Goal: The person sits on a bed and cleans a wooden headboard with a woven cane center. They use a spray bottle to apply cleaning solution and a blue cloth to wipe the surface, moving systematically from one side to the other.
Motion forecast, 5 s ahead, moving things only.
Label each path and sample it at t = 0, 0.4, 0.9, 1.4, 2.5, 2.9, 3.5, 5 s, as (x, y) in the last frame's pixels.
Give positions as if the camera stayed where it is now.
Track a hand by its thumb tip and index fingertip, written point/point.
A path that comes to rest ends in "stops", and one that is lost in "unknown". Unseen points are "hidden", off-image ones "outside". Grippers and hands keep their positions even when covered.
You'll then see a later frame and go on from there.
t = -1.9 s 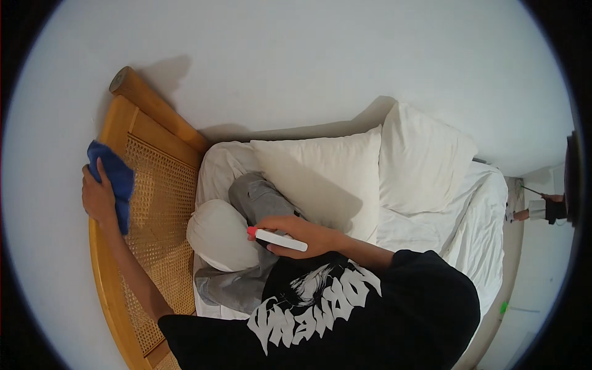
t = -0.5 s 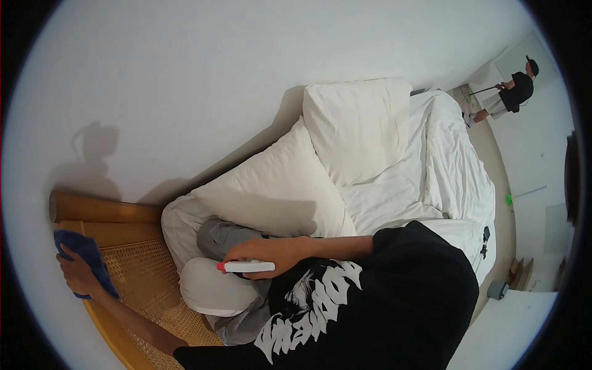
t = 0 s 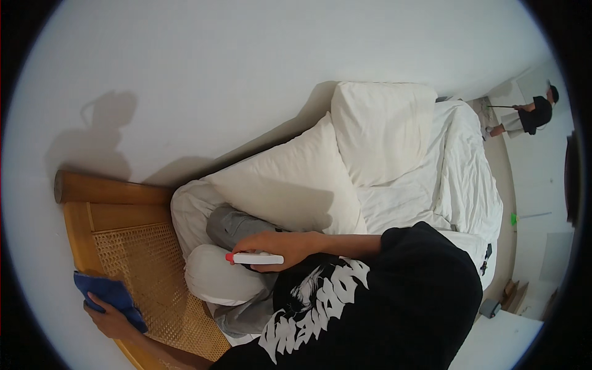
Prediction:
blue cloth: (110, 297) (96, 262) (94, 254) (156, 366) outside (134, 360) (86, 267) outside
brown spray bottle with white and red trigger: (255, 259) (246, 255) (254, 266) (270, 304) (249, 333) (240, 318) (237, 309) outside
left hand: (88, 290)/(84, 299) (71, 247)/(68, 257) (73, 246)/(70, 255) outside outside (115, 352)/(114, 354) (68, 246)/(66, 253) outside
right hand: (255, 269)/(234, 258) (247, 266)/(227, 254) (255, 275)/(232, 264) (271, 314)/(249, 313) (247, 340)/(230, 342) (238, 327)/(217, 325) (225, 313)/(204, 307) outside

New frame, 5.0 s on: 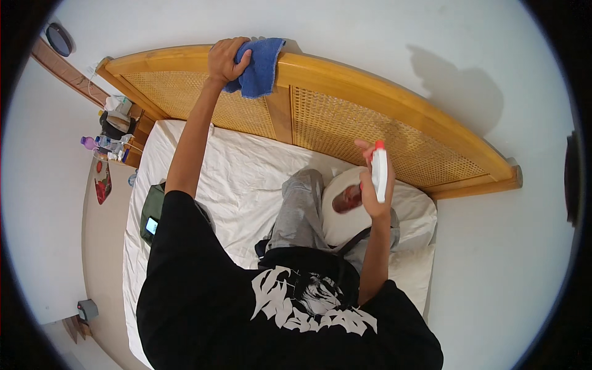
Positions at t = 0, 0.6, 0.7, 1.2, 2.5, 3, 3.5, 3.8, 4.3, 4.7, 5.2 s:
blue cloth: (253, 67) (235, 64) (235, 64) (235, 63) (301, 75) (253, 67) (304, 77) (319, 81) (347, 91) (361, 95) (369, 97)
brown spray bottle with white and red trigger: (364, 187) (320, 132) (326, 121) (323, 116) (388, 210) (382, 214) (377, 227) (373, 228) (382, 239) (381, 245) (389, 247)
left hand: (251, 49)/(248, 41) (227, 49)/(225, 40) (227, 49)/(224, 40) (227, 49)/(224, 40) (313, 58)/(306, 48) (257, 58)/(253, 41) (317, 57)/(312, 49) (341, 70)/(337, 59) (365, 80)/(366, 68) (377, 93)/(379, 78) (394, 91)/(393, 78)
right hand: (364, 174)/(364, 154) (307, 92)/(299, 88) (306, 78)/(298, 78) (298, 72)/(293, 78) (385, 189)/(379, 174) (376, 197)/(371, 187) (367, 214)/(363, 204) (361, 216)/(358, 207) (365, 230)/(367, 205) (365, 237)/(363, 223) (373, 242)/(373, 232)

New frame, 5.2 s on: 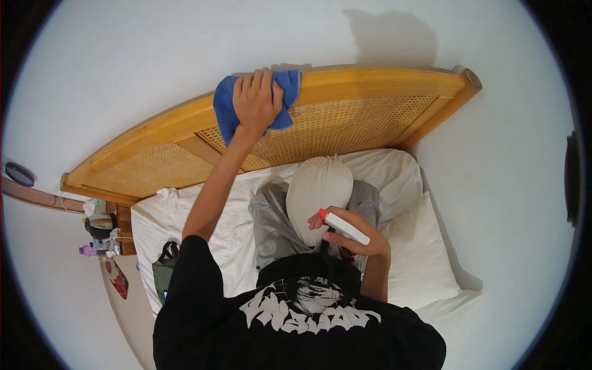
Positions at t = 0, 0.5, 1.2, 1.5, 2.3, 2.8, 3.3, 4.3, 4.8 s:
blue cloth: (257, 105) (269, 100) (298, 96) (299, 96) (322, 88) (341, 82) (365, 81) (423, 83) (319, 87)
brown spray bottle with white and red trigger: (345, 234) (357, 227) (376, 225) (381, 224) (391, 231) (400, 240) (413, 242) (430, 252) (398, 257)
left hand: (277, 83)/(271, 72) (291, 78)/(286, 71) (318, 78)/(314, 68) (318, 74)/(315, 68) (345, 72)/(344, 61) (362, 70)/(362, 58) (388, 69)/(385, 61) (447, 79)/(441, 72) (336, 70)/(328, 63)
right hand: (325, 236)/(319, 227) (336, 229)/(331, 219) (357, 227)/(352, 216) (364, 227)/(358, 216) (373, 235)/(368, 222) (384, 245)/(381, 231) (398, 247)/(393, 234) (415, 253)/(414, 241) (378, 261)/(373, 248)

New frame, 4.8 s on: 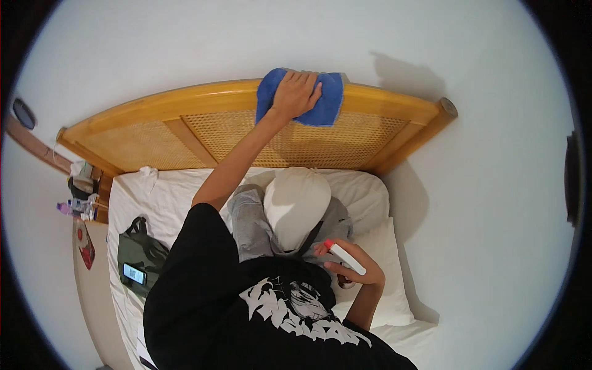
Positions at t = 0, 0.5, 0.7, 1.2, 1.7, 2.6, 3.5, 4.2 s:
blue cloth: (302, 97) (240, 95) (240, 97) (164, 108) (140, 113) (144, 109) (237, 97) (389, 98)
brown spray bottle with white and red trigger: (346, 265) (322, 259) (308, 262) (289, 259) (277, 251) (259, 251) (299, 265) (379, 253)
left hand: (320, 85)/(314, 77) (247, 74)/(243, 71) (252, 81)/(249, 74) (166, 93)/(164, 86) (135, 94)/(134, 93) (146, 89)/(145, 87) (256, 78)/(255, 72) (410, 79)/(412, 74)
right hand: (325, 265)/(322, 252) (304, 255)/(301, 244) (291, 256)/(286, 247) (274, 252)/(270, 243) (262, 246)/(260, 237) (243, 245)/(241, 235) (283, 262)/(278, 243) (381, 236)/(379, 226)

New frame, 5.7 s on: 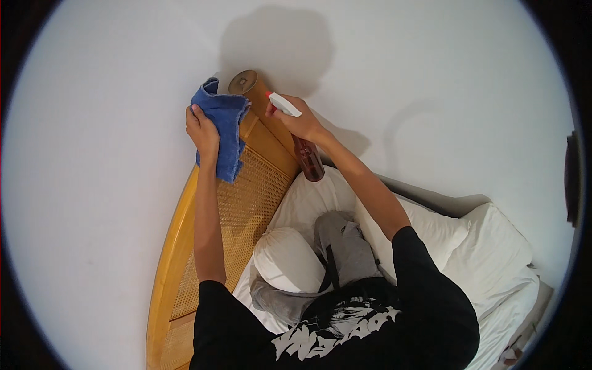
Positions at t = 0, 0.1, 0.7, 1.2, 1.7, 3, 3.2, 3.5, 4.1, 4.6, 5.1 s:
blue cloth: (222, 125) (221, 125) (258, 109) (246, 107) (265, 140) (234, 108) (222, 130) (216, 143) (233, 111) (230, 132) (245, 106)
brown spray bottle with white and red trigger: (302, 142) (302, 144) (389, 197) (459, 163) (444, 70) (432, 94) (437, 163) (409, 221) (417, 237) (417, 240) (418, 250)
left hand: (193, 104)/(201, 112) (192, 105)/(199, 112) (273, 109)/(282, 97) (259, 105)/(267, 91) (275, 141)/(284, 133) (244, 103)/(216, 91) (231, 137)/(205, 117) (219, 138)/(199, 125) (240, 90)/(223, 84) (234, 114)/(220, 104) (260, 106)/(258, 84)
right hand: (274, 112)/(271, 113) (272, 113)/(270, 114) (374, 179)/(365, 165) (439, 154)/(428, 136) (404, 38)/(375, 34) (433, 69)/(413, 49) (440, 160)/(431, 141) (414, 215)/(408, 199) (413, 237)/(410, 220) (413, 240)/(409, 225) (414, 251)/(411, 235)

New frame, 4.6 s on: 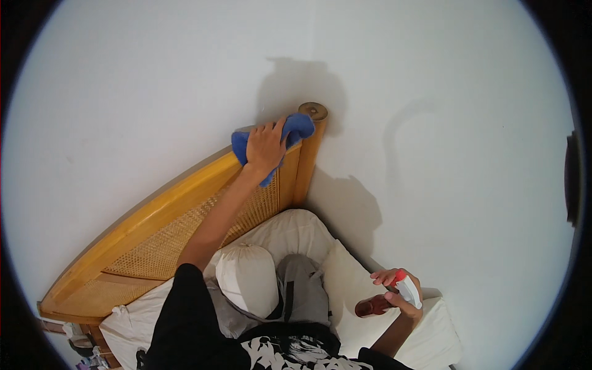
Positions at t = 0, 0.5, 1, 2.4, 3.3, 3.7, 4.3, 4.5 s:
blue cloth: (274, 145) (295, 131) (278, 164) (152, 205) (91, 239) (89, 239) (86, 241) (85, 241)
brown spray bottle with white and red trigger: (388, 299) (388, 305) (391, 307) (341, 369) (260, 327) (255, 299) (187, 286) (145, 285)
left hand: (287, 133)/(280, 117) (306, 139)/(317, 122) (286, 174)/(297, 155) (155, 200)/(146, 180) (79, 226)/(78, 226) (78, 227)/(73, 226) (78, 231)/(75, 231) (82, 234)/(76, 233)
right hand: (385, 298)/(386, 285) (385, 305)/(388, 292) (388, 308)/(390, 294) (355, 360)/(351, 339) (261, 324)/(261, 291) (254, 286)/(242, 258) (176, 271)/(175, 256) (137, 275)/(139, 264)

